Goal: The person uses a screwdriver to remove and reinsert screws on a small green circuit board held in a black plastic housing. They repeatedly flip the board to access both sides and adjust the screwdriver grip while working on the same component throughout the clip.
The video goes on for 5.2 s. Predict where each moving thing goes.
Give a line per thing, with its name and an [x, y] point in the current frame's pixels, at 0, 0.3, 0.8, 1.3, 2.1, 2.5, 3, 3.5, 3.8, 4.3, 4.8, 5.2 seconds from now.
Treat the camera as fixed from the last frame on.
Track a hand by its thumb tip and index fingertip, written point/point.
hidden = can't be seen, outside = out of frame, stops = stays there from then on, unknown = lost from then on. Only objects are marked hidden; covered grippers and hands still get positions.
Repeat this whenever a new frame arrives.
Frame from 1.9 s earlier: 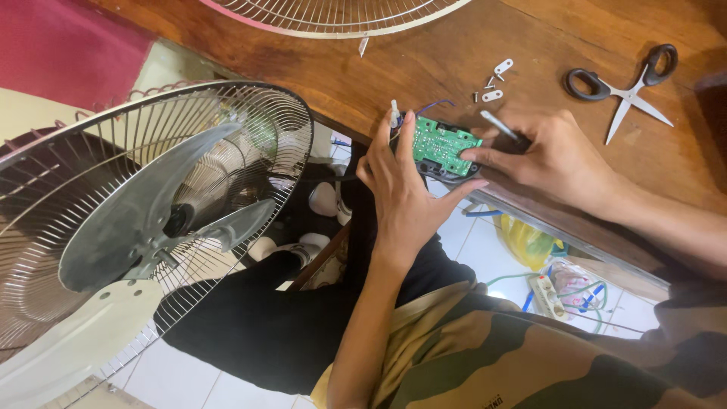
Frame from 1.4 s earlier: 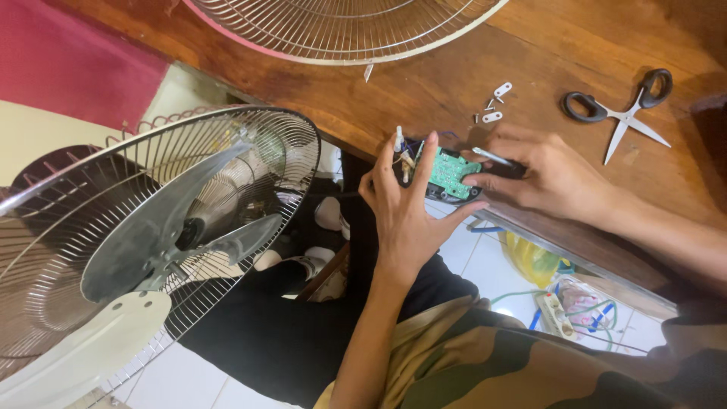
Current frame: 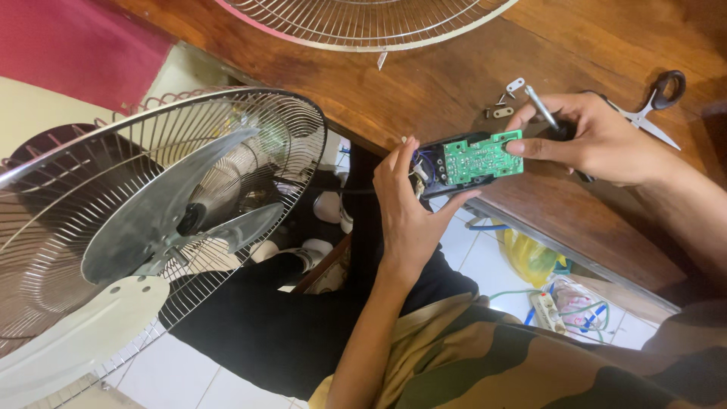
green circuit board: [483, 158] [484, 154] [477, 156] [469, 157] [482, 175] [480, 176] [483, 170] [476, 166] [475, 168] [482, 168] stops
black plastic housing: [450, 167] [452, 164] [467, 157] [467, 157] [467, 157] [467, 157] [482, 167] [476, 165] stops
black-handled screwdriver: [560, 132] [560, 136] [556, 148] [545, 149] [533, 154] [523, 164] [528, 166] [523, 168] [524, 171] [539, 159] [540, 163] [542, 154]
left hand: [474, 191]/[410, 138] [480, 191]/[411, 137] [491, 205]/[460, 188] [473, 192]/[460, 173] [467, 176]/[475, 158] [465, 165]/[467, 158] [481, 208]/[443, 121] [483, 202]/[442, 127] [462, 179]/[443, 128] [485, 197]/[466, 140] [483, 201]/[467, 161] [476, 200]/[469, 177]
right hand: [513, 150]/[507, 143] [516, 146]/[513, 145] [520, 153]/[524, 155] [499, 180]/[493, 173] [506, 189]/[484, 160] [512, 198]/[491, 156] [508, 204]/[493, 156] [499, 191]/[477, 160] [498, 199]/[476, 165] [518, 186]/[491, 156] [522, 189]/[493, 162] [523, 184]/[502, 153]

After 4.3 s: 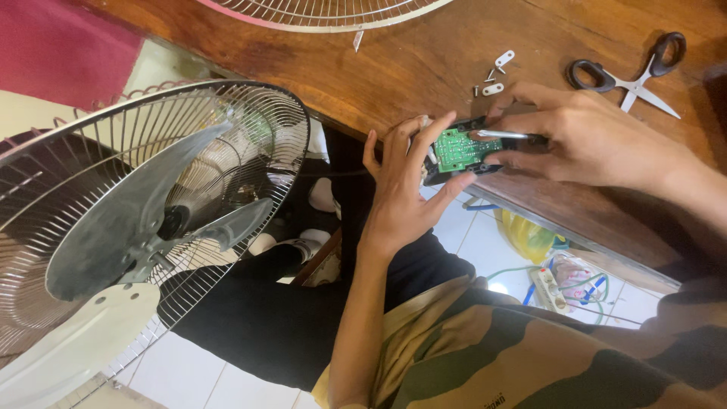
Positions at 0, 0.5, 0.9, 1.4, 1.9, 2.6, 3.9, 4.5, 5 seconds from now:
black plastic housing: [459, 151] [456, 152] [457, 147] [452, 154] [447, 157] [446, 157] [435, 160] [447, 155] [448, 156]
black-handled screwdriver: [526, 137] [527, 142] [528, 133] [505, 171] [508, 162] [515, 160] [503, 164] stops
left hand: [470, 181]/[447, 121] [469, 185]/[450, 143] [461, 185]/[452, 161] [458, 187]/[434, 146] [437, 185]/[431, 168] [446, 179]/[437, 170] [427, 157]/[417, 155] [453, 197]/[430, 141] [450, 185]/[439, 143]
right hand: [504, 168]/[475, 136] [508, 171]/[477, 143] [509, 166]/[486, 134] [482, 191]/[458, 170] [476, 188]/[457, 166] [480, 176]/[471, 159] [479, 176]/[467, 161] [479, 178]/[473, 165] [484, 186]/[459, 166]

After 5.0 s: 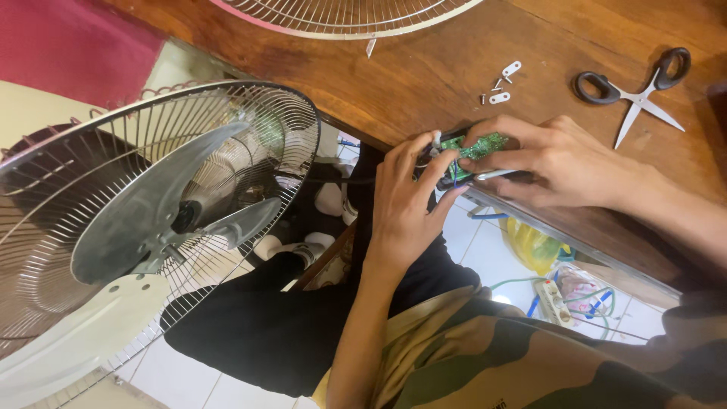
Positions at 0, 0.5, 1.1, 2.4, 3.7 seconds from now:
green circuit board: [473, 153] [449, 145] [434, 144] [455, 121] [470, 106]
black plastic housing: [466, 157] [445, 147] [430, 147] [454, 123] [471, 108]
black-handled screwdriver: [517, 170] [522, 150] [502, 168] [529, 102] [510, 115]
left hand: [463, 190]/[454, 147] [439, 186]/[433, 154] [441, 178]/[440, 144] [470, 150]/[459, 121] [495, 158]/[533, 109]
right hand: [496, 192]/[472, 171] [492, 162]/[485, 138] [475, 181]/[462, 140] [520, 109]/[527, 88] [514, 120]/[519, 88]

